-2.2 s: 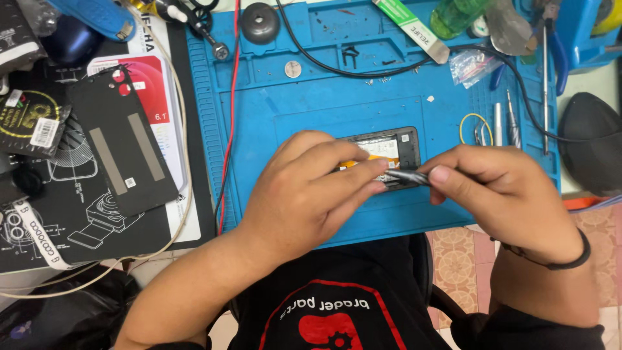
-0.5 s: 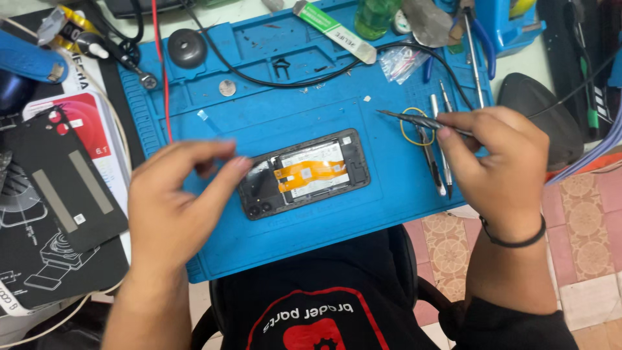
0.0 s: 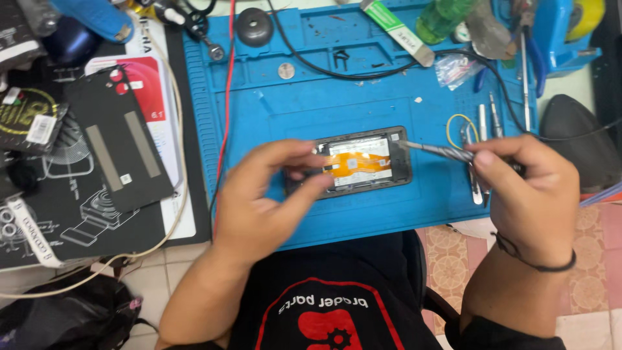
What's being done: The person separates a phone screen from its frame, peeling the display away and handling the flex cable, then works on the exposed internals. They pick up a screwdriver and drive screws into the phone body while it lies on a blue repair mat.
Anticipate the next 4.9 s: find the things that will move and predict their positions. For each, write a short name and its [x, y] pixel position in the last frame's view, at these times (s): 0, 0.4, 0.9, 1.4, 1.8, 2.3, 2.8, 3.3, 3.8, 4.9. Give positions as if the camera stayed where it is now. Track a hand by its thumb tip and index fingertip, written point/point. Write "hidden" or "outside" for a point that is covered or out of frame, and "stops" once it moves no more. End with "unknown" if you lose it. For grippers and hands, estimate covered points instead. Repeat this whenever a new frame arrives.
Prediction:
grey metal precision screwdriver: [457, 155] [423, 197] [415, 203] [461, 141] [437, 124] [418, 123] [407, 127] [410, 121] [416, 124] [407, 122]
left hand: [325, 181]/[307, 147] [351, 217]/[329, 145] [343, 211]/[316, 170] [320, 211]/[278, 133] [310, 203]/[268, 129] [310, 202]/[271, 129] [313, 201]/[276, 132] stops
right hand: [480, 156]/[476, 151] [454, 190]/[443, 192] [440, 201]/[436, 190] [471, 145]/[484, 130] [446, 126]/[454, 115] [422, 136]/[439, 118] [420, 133]/[451, 118] [413, 137]/[434, 111] [422, 142]/[443, 120] [423, 118]/[440, 100]

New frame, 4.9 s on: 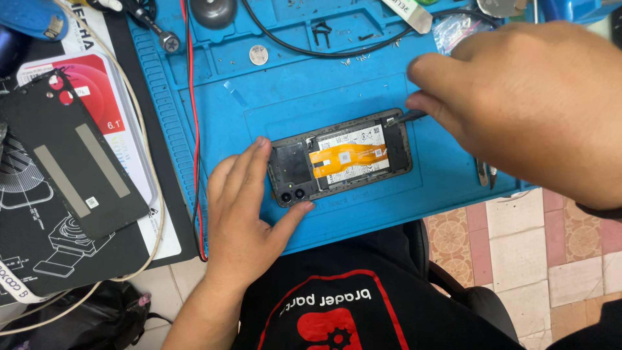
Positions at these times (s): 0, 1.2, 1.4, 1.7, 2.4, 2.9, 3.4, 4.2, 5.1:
grey metal precision screwdriver: [412, 115] [485, 141] [486, 145] [528, 107] [470, 87] [468, 137] [448, 192] [438, 218] [472, 132]
left hand: [306, 208]/[263, 143] [375, 198]/[369, 158] [414, 179]/[409, 165] [413, 69]/[404, 71] [346, 162]/[342, 133] [372, 171]/[365, 135] [359, 219]/[351, 204] [364, 239]/[359, 228] [383, 214]/[381, 156]
right hand: [431, 109]/[450, 86] [504, 146]/[505, 129] [511, 152]/[506, 132] [550, 118]/[555, 101] [480, 90]/[493, 82] [481, 136]/[485, 121] [469, 192]/[479, 171] [450, 219]/[462, 205] [484, 146]/[493, 129]

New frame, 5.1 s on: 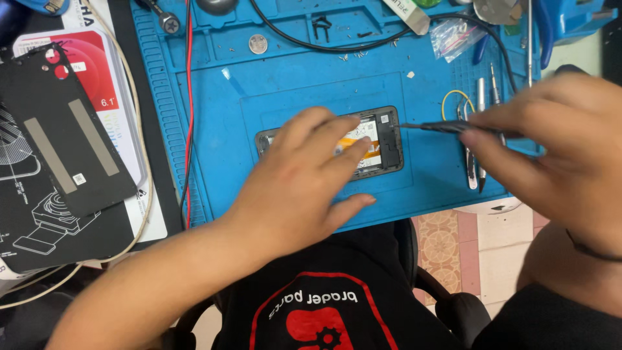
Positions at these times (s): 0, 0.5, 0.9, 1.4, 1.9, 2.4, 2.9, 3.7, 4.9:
grey metal precision screwdriver: [455, 126] [413, 116] [399, 114] [404, 109] [403, 110] [415, 82] [417, 186] [417, 196] [443, 94]
left hand: [365, 204]/[365, 145] [365, 198]/[369, 143] [380, 206]/[381, 139] [380, 210]/[379, 137] [382, 211]/[379, 137] [315, 163]/[304, 127] [340, 211]/[342, 197] [349, 223]/[344, 206] [290, 198]/[238, 115]
right hand: [467, 141]/[475, 123] [431, 129]/[433, 113] [417, 106]/[449, 90] [412, 127]/[433, 99] [408, 132]/[433, 102] [409, 92]/[424, 67] [425, 201]/[432, 173] [421, 208]/[434, 184] [447, 104]/[460, 84]

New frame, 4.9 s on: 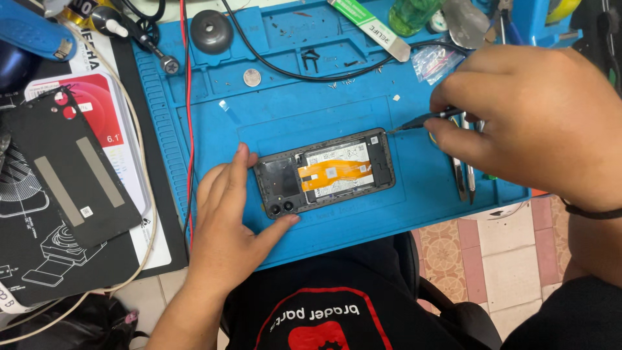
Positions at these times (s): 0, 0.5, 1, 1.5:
grey metal precision screwdriver: [430, 119] [396, 126] [401, 122] [389, 128]
left hand: [292, 220]/[240, 144] [292, 219]/[246, 151] [291, 221]/[248, 154] [288, 219]/[245, 156]
right hand: [434, 127]/[444, 109] [416, 125]/[447, 111] [405, 132]/[428, 105] [405, 136]/[444, 117]

